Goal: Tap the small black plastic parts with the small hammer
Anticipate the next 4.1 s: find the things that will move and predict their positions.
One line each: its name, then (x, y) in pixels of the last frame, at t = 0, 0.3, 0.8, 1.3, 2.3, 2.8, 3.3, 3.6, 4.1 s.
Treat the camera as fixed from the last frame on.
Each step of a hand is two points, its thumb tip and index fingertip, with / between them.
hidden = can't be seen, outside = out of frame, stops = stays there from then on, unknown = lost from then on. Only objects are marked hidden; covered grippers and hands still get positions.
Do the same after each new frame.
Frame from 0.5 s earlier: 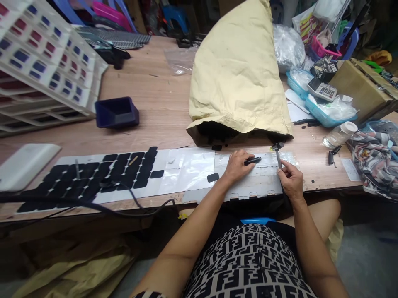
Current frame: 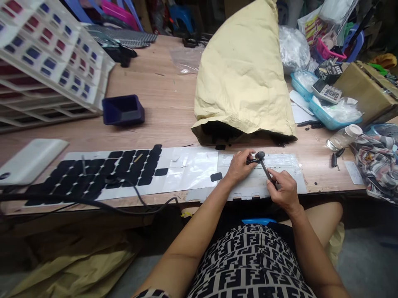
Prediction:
small hammer with black handle: (268, 174) (266, 174) (279, 166) (283, 164) (283, 165) (288, 165) (292, 164) (291, 164) (281, 168)
small black plastic part: hidden hidden hidden hidden hidden hidden hidden (274, 147) (260, 160)
left hand: (255, 164)/(256, 154) (254, 163)/(255, 153) (256, 162)/(259, 157) (257, 160)/(260, 159) (269, 198)/(267, 196) (279, 233)/(284, 228) (273, 144)/(276, 139) (271, 148)/(271, 146) (260, 163)/(260, 159)
right hand: (270, 179)/(265, 168) (269, 179)/(265, 168) (278, 170)/(277, 161) (283, 166)/(281, 158) (281, 168)/(280, 159) (287, 167)/(286, 159) (292, 165)/(291, 157) (289, 165)/(289, 157) (281, 171)/(280, 161)

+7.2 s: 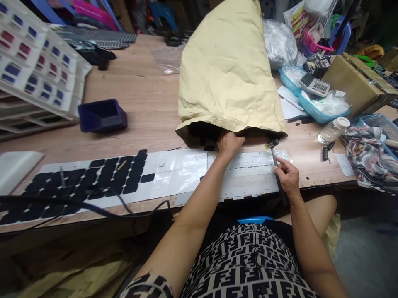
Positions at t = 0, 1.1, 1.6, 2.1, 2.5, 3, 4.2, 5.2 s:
small hammer with black handle: (275, 163) (257, 174) (264, 172) (277, 163) (277, 164) (275, 164) (275, 166) (263, 174)
small black plastic part: hidden (249, 160) (248, 160) (269, 204) hidden hidden hidden hidden
left hand: (243, 139)/(240, 138) (248, 163)/(250, 159) (249, 163)/(250, 158) (265, 209)/(270, 204) (261, 207)/(262, 205) (243, 143)/(240, 148) (251, 165)/(251, 160) (250, 165)/(250, 161)
right hand: (274, 166)/(273, 158) (260, 179)/(255, 169) (265, 176)/(261, 166) (276, 166)/(276, 158) (275, 168)/(275, 159) (274, 168)/(274, 159) (274, 170)/(273, 159) (266, 179)/(262, 169)

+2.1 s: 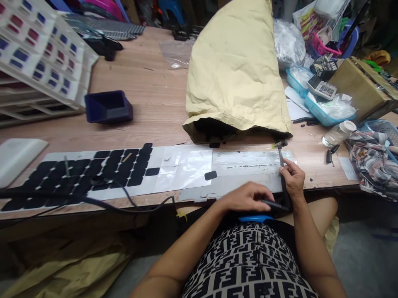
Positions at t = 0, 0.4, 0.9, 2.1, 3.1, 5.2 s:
small hammer with black handle: (282, 164) (281, 165) (279, 165) (279, 167) (268, 174) (284, 165)
left hand: (269, 209)/(274, 204) (263, 207)/(264, 205) (248, 143)/(246, 147) (255, 165)/(255, 160) (255, 164)/(254, 161) (257, 139)/(255, 138)
right hand: (280, 167)/(280, 159) (280, 169)/(279, 160) (279, 169)/(278, 160) (278, 170)/(277, 160) (270, 179)/(267, 169) (283, 169)/(282, 160)

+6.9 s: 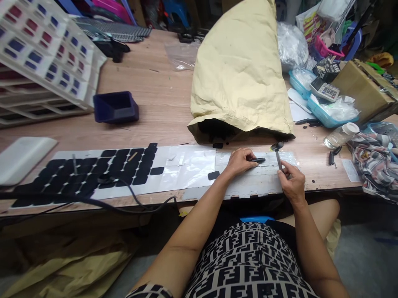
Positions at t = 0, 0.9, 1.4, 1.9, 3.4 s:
small hammer with black handle: (280, 166) (287, 166) (295, 165) (292, 165) (270, 173)
small black plastic part: hidden hidden hidden (278, 145) (255, 158)
left hand: (258, 164)/(255, 161) (268, 205)/(267, 198) (276, 151)/(279, 147) (275, 147)/(277, 145) (257, 161)/(256, 157)
right hand: (280, 171)/(279, 161) (286, 168)/(286, 160) (293, 166)/(294, 158) (291, 166)/(292, 158) (273, 177)/(270, 167)

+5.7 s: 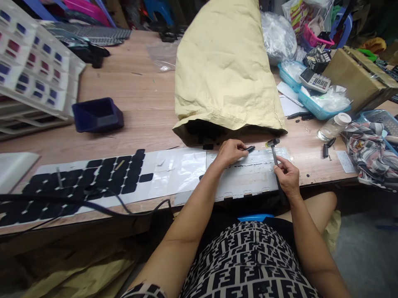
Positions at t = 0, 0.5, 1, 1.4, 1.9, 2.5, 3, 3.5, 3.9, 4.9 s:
small hammer with black handle: (275, 162) (269, 166) (263, 168) (274, 163) (282, 159) (280, 160) (279, 161) (279, 160) (278, 162) (261, 174)
small black plastic part: (248, 150) (252, 155) (250, 156) (252, 155) (279, 219) hidden hidden hidden hidden hidden
left hand: (246, 153)/(247, 150) (251, 159)/(251, 154) (251, 160)/(250, 156) (251, 160)/(251, 155) (274, 218)/(276, 216) (270, 218)/(269, 213) (226, 127)/(219, 127) unknown
right hand: (275, 166)/(274, 157) (270, 171)/(268, 160) (264, 173)/(260, 163) (273, 166)/(272, 157) (280, 161)/(280, 153) (279, 163)/(279, 154) (278, 163)/(278, 155) (278, 163)/(277, 155) (278, 163)/(277, 155) (263, 180)/(258, 168)

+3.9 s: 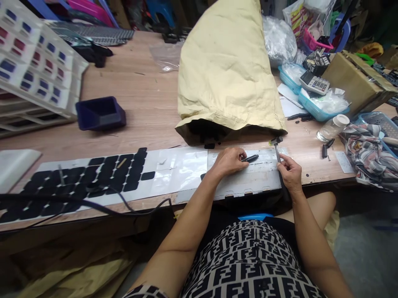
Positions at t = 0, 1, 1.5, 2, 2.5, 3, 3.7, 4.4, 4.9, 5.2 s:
small hammer with black handle: (279, 161) (261, 173) (266, 172) (281, 164) (281, 164) (281, 164) (280, 165) (266, 170) stops
small black plastic part: (250, 159) (249, 159) (249, 159) (261, 166) hidden hidden hidden hidden hidden hidden
small black plastic part: hidden hidden hidden hidden hidden hidden (231, 142) (251, 157) stops
left hand: (247, 163)/(247, 160) (253, 162)/(253, 160) (253, 162)/(255, 158) (262, 171)/(263, 170) (264, 201)/(263, 196) (255, 165)/(255, 167) (233, 145)/(234, 141) (253, 161)/(253, 156) stops
right hand: (278, 163)/(277, 155) (263, 179)/(259, 167) (268, 177)/(265, 166) (280, 166)/(281, 157) (280, 168)/(281, 158) (280, 167)/(280, 158) (279, 169)/(279, 159) (268, 175)/(265, 163) (266, 174)/(263, 162) (270, 172)/(267, 162)

